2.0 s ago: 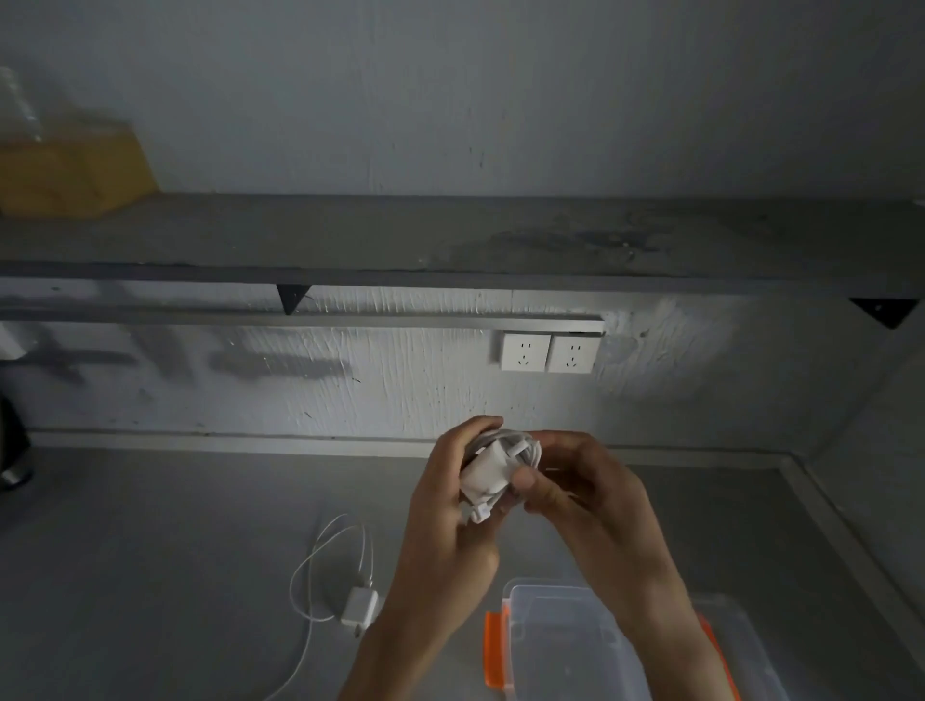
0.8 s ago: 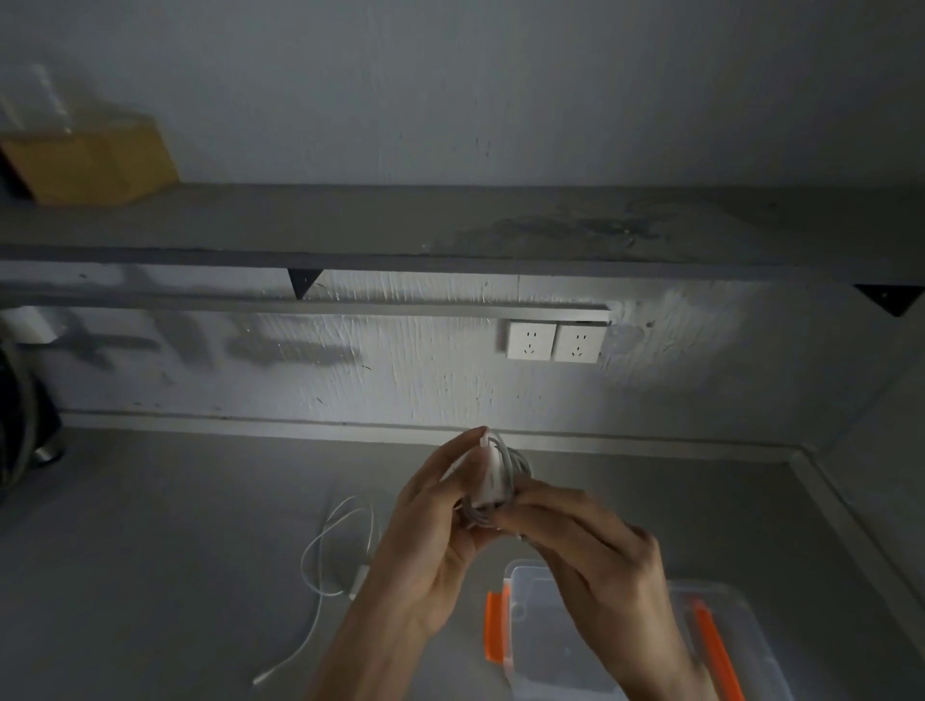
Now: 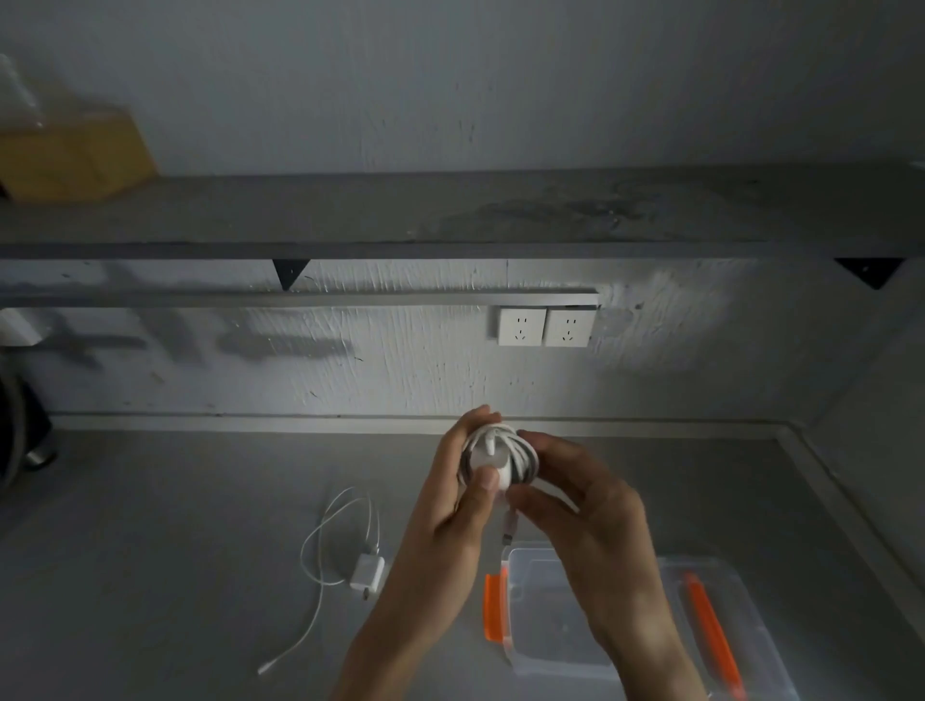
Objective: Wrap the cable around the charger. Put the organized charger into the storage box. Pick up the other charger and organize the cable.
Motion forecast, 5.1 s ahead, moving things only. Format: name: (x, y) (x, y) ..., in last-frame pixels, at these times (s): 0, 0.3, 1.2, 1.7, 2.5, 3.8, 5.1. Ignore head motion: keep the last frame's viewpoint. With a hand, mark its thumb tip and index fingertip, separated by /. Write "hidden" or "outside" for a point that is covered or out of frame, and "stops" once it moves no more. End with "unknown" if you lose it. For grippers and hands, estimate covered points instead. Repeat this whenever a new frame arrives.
white charger with cable: (496, 460) (513, 484) (529, 487) (518, 501) (506, 472) (533, 594) (536, 604)
white charger with cable: (367, 572) (367, 572) (367, 572) (367, 572) (367, 572) (367, 572) (263, 502)
left hand: (494, 468)/(496, 414) (514, 508)/(522, 446) (523, 502)/(518, 466) (543, 528)/(525, 468) (509, 477)/(504, 442) (503, 619)/(497, 573) (283, 640)/(272, 622)
right hand: (509, 496)/(509, 447) (543, 494)/(538, 462) (521, 521)/(541, 466) (512, 530)/(531, 447) (563, 463)/(550, 449) (538, 603)/(539, 602) (341, 568)/(377, 573)

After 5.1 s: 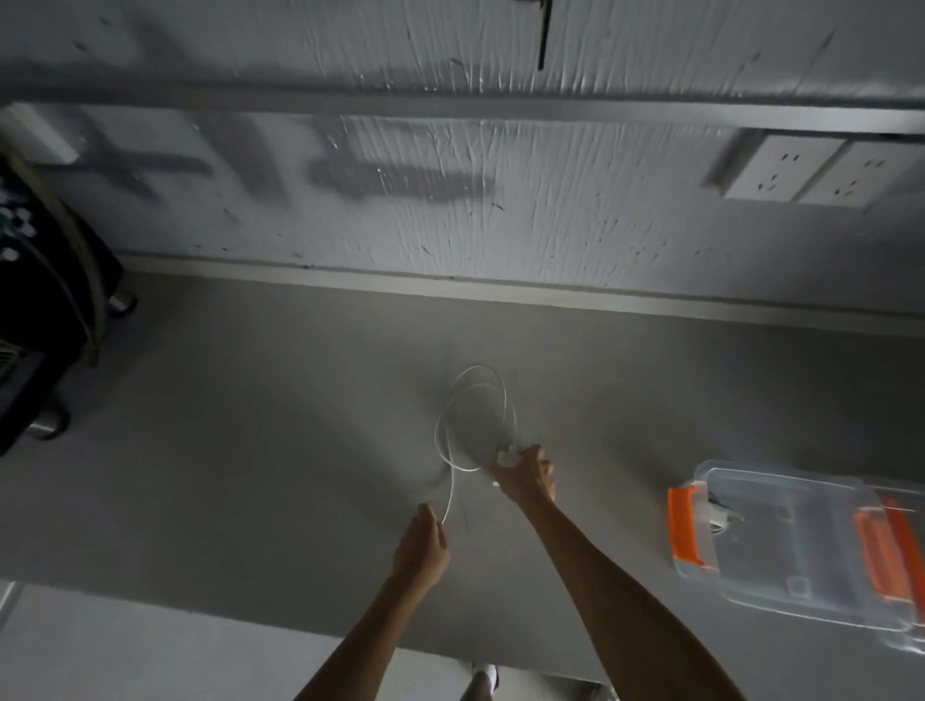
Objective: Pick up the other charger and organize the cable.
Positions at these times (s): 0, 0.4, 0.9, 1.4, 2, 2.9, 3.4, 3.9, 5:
white charger with cable: (507, 458) (592, 528) (787, 618) outside outside outside outside (825, 432) outside
left hand: (431, 522)/(412, 500) (489, 494)/(488, 480) (803, 605)/(771, 566) outside outside/(894, 435) outside outside (869, 453)/(779, 369) outside
right hand: (487, 460)/(521, 464) (607, 516)/(579, 512) (778, 606)/(773, 571) outside/(872, 534) outside (795, 453)/(841, 308) (898, 328)/(832, 327) (701, 511)/(663, 511) outside

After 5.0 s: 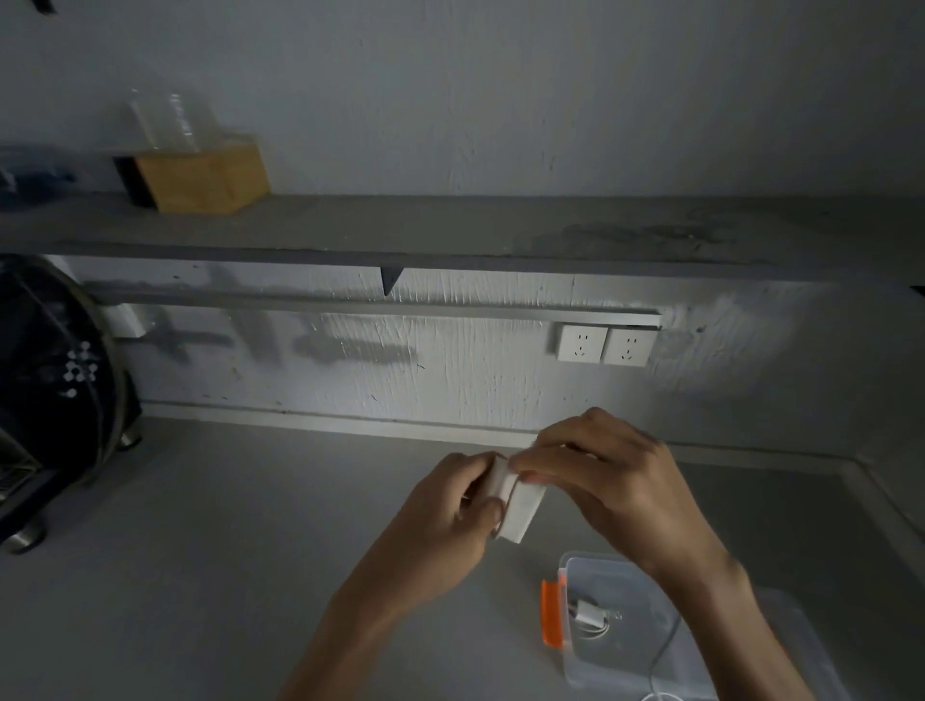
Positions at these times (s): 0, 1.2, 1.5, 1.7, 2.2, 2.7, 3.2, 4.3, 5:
white charger with cable: (513, 502) (544, 527) (540, 530) (533, 501) (508, 443) (532, 483) (593, 568) (603, 580) (538, 479)
left hand: (497, 501)/(510, 482) (517, 528)/(530, 504) (516, 539)/(543, 512) (505, 505)/(535, 465) (499, 469)/(519, 451) (516, 492)/(530, 490) (564, 558)/(590, 542) (574, 578)/(604, 564) (516, 487)/(536, 483)
right hand: (535, 459)/(520, 456) (546, 457)/(543, 452) (562, 443)/(552, 446) (531, 453)/(519, 474) (532, 568)/(505, 558) (586, 568)/(573, 576) (608, 449)/(598, 450) (658, 443)/(648, 438) (578, 581)/(559, 571)

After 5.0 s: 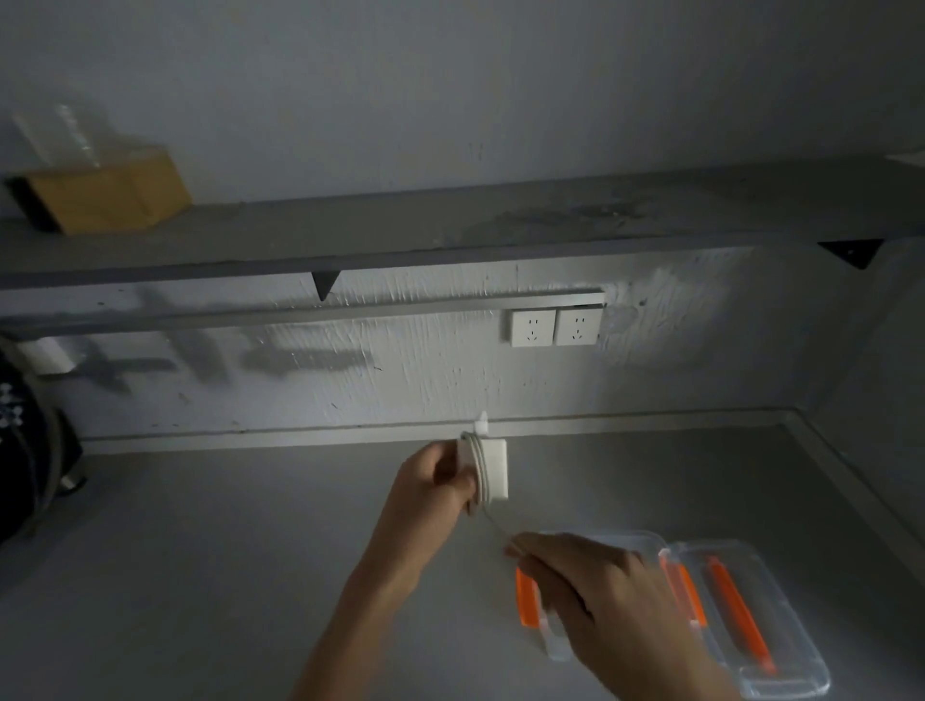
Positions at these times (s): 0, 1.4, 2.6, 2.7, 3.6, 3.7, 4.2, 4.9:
white charger with cable: (484, 468) (532, 514) (532, 511) (520, 508) (503, 517) (507, 519) (500, 538) (472, 515)
left hand: (467, 478)/(486, 472) (523, 529)/(546, 515) (540, 513)/(523, 470) (510, 494)/(507, 462) (476, 467)/(500, 472) (479, 468)/(506, 478) (483, 487)/(511, 501) (447, 478)/(478, 468)
right hand: (525, 563)/(508, 556) (559, 552)/(565, 563) (562, 491)/(551, 509) (552, 503)/(538, 498) (556, 467)/(547, 435) (546, 473)/(539, 443) (517, 521)/(504, 497) (484, 485)/(481, 526)

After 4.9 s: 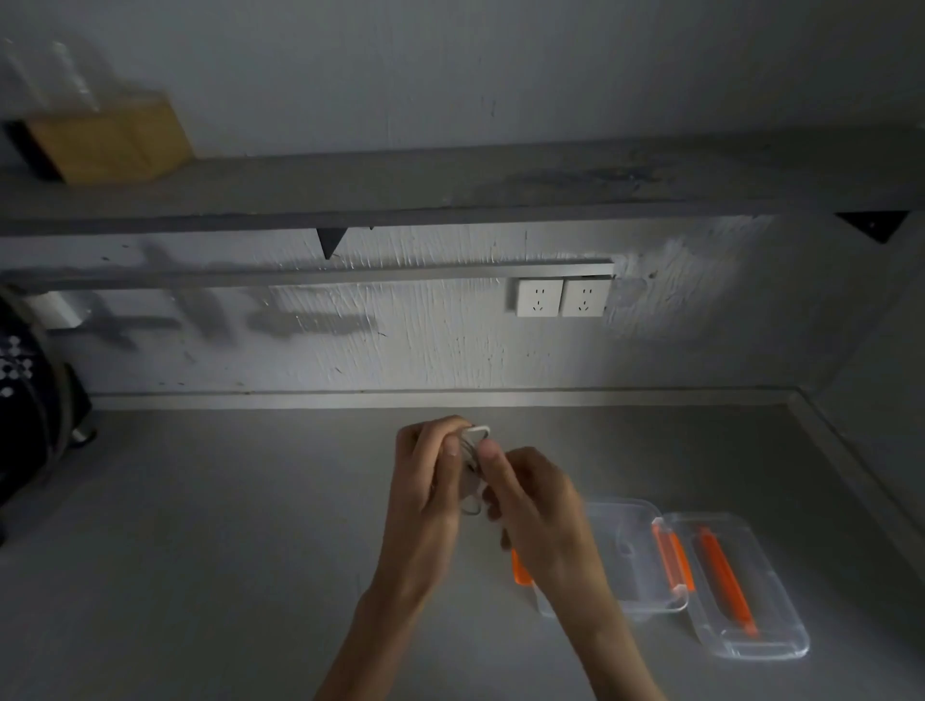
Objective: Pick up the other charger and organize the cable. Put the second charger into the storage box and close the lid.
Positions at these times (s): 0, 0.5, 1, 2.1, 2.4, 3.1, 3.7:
white charger with cable: (471, 470) (449, 469) (435, 470) (461, 485) (478, 521) (606, 563) (608, 534)
left hand: (448, 435)/(479, 426) (431, 453)/(459, 430) (408, 433)/(437, 430) (431, 458)/(455, 442) (457, 493)/(481, 483) (615, 573)/(601, 551) (564, 544)/(580, 566)
right hand: (485, 441)/(480, 482) (457, 487)/(458, 513) (481, 517)/(499, 524) (509, 509)/(501, 506) (501, 548)/(503, 534) (623, 572)/(621, 548) (608, 544)/(607, 531)

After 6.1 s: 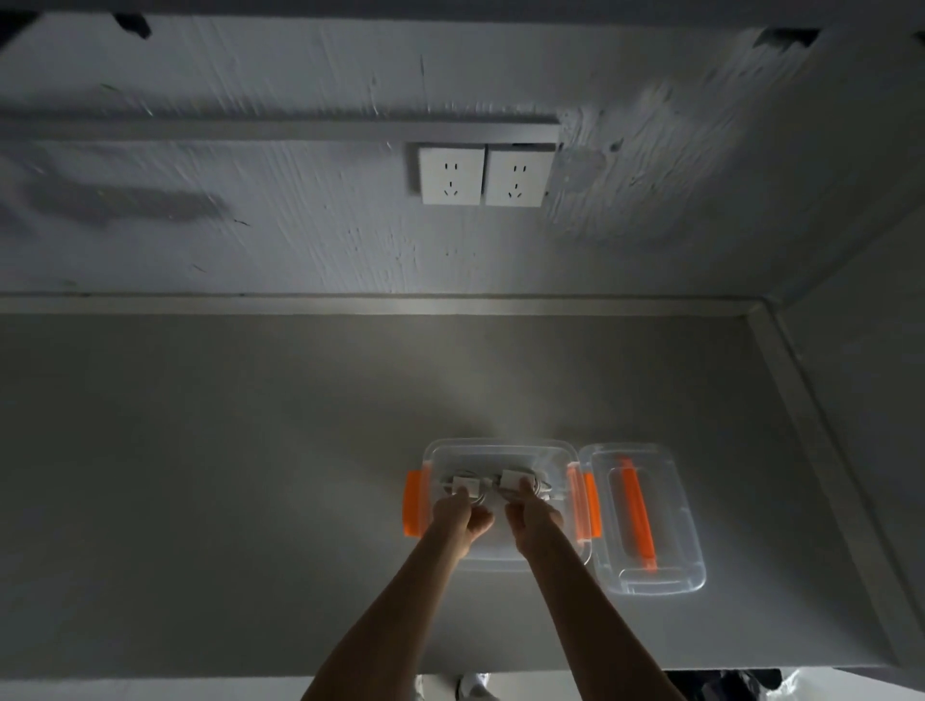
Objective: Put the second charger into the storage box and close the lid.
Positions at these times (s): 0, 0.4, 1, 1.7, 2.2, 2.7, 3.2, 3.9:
clear lid with orange handle: (640, 516) (640, 516) (640, 516) (640, 516) (635, 515) (622, 517) (619, 429) (492, 495)
left hand: (469, 488)/(475, 500) (481, 500)/(476, 492) (483, 502)/(479, 477) (417, 504)/(415, 513) (537, 461)/(534, 438) (640, 461)/(621, 431) (605, 385)/(582, 358) (420, 513)/(401, 510)

